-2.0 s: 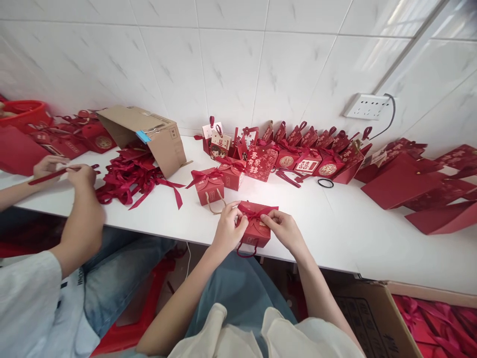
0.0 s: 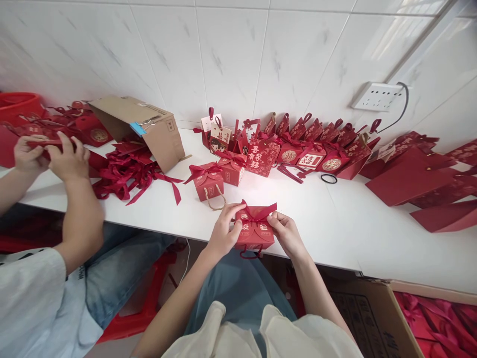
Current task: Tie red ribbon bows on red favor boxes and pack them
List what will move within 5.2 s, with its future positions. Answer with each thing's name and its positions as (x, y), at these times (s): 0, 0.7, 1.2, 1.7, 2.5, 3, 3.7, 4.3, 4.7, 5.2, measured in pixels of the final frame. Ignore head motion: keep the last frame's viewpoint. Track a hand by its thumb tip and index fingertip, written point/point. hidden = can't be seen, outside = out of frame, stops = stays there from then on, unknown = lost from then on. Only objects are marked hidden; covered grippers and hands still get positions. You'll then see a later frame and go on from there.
left hand: (238, 219)/(246, 205) (239, 216)/(231, 227) (237, 218)/(230, 229) (235, 205)/(235, 213) (254, 213)/(258, 197) (257, 217)/(265, 215) (258, 219)/(261, 219) (236, 209)/(233, 211) (244, 228)/(232, 237) (242, 230)/(230, 235)
right hand: (268, 215)/(275, 228) (269, 215)/(277, 229) (270, 216)/(278, 229) (275, 206)/(272, 216) (255, 198)/(257, 203) (254, 196)/(259, 201) (270, 191)/(273, 200) (270, 222)/(278, 242) (270, 222)/(278, 240) (273, 222)/(282, 235)

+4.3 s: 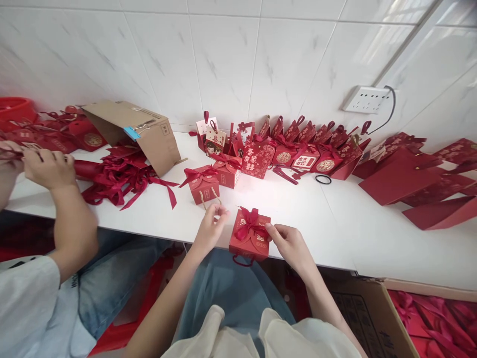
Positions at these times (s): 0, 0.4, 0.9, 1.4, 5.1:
red favor box with ribbon bow and red cord handles: (250, 235) (249, 236) (249, 235) (250, 237) (252, 225)
left hand: (232, 212)/(229, 214) (240, 231)/(228, 239) (238, 233)/(227, 238) (230, 218)/(233, 222) (227, 230)/(231, 234)
right hand: (265, 223)/(274, 244) (265, 224)/(274, 242) (268, 224)/(278, 237) (277, 235)/(276, 235) (259, 239)/(269, 213)

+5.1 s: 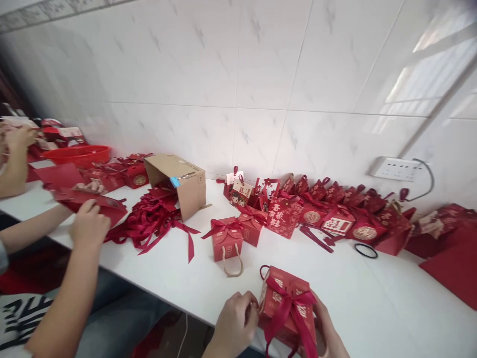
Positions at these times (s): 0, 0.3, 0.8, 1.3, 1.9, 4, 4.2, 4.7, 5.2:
red favor box with ribbon bow and red cord handles: (287, 308) (288, 308) (288, 310) (293, 317) (287, 304) (287, 304) (287, 304) (286, 300) (288, 301)
left hand: (250, 305)/(254, 313) (251, 304)/(254, 314) (249, 303)/(255, 310) outside outside/(226, 354) outside/(260, 351) (250, 276)/(246, 300) (274, 273)/(263, 289) (274, 273)/(271, 280)
right hand: (296, 334)/(305, 290) (294, 333)/(305, 288) (298, 331)/(305, 290) (305, 344)/(313, 296) outside outside (337, 311)/(339, 343) (309, 283)/(316, 308) (316, 337)/(313, 280)

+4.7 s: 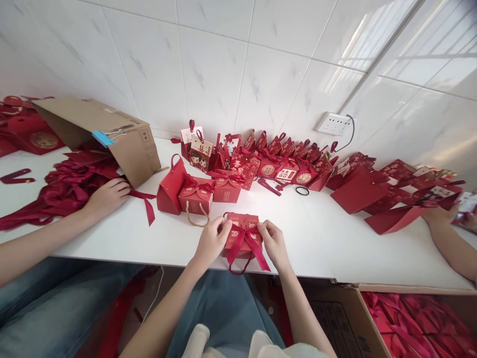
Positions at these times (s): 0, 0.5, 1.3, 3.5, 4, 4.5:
red favor box with ribbon bow and red cord handles: (241, 237) (243, 237) (276, 234) hidden hidden hidden
left hand: (232, 220)/(222, 234) (231, 221)/(229, 226) (248, 231)/(249, 234) (261, 262)/(259, 250) (259, 248)/(256, 251) (260, 257)/(259, 249)
right hand: (258, 221)/(263, 236) (261, 254)/(262, 219) (275, 251)/(303, 219) unknown

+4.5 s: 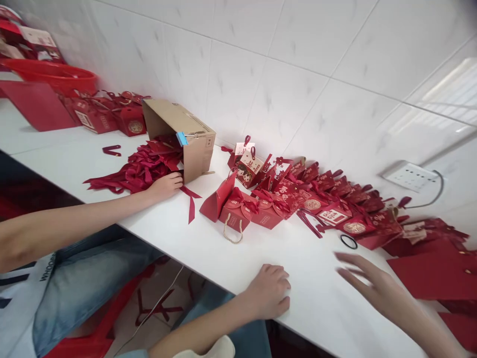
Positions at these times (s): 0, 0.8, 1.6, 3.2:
red favor box with ribbon bow and gold rope handles: (237, 212) (237, 212) (256, 264) (256, 263)
left hand: (289, 302)/(288, 292) (216, 263)/(220, 252) (241, 252)/(246, 245) (241, 252)/(247, 245)
right hand: (322, 260)/(318, 248) (274, 278)/(287, 247) (272, 273)/(274, 262) (271, 274)/(274, 262)

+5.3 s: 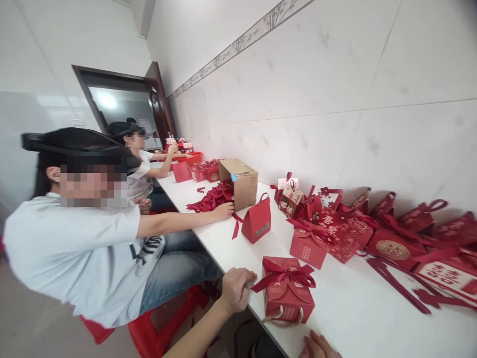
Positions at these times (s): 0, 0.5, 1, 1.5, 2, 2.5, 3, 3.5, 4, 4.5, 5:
red favor box with ribbon bow and gold rope handles: (288, 292) (288, 292) (288, 292) (288, 292) (288, 292) (288, 292) (281, 286) (264, 304) (289, 305) (288, 310) (292, 312)
left hand: (246, 289)/(254, 286) (242, 281)/(251, 287) (243, 283)/(249, 291) (243, 279)/(248, 291) (242, 279)/(248, 291) (245, 275)/(251, 279) (258, 276)/(252, 288) (256, 268)/(247, 274) (223, 245)/(214, 253) (287, 285)/(288, 287) (288, 283)/(286, 287)

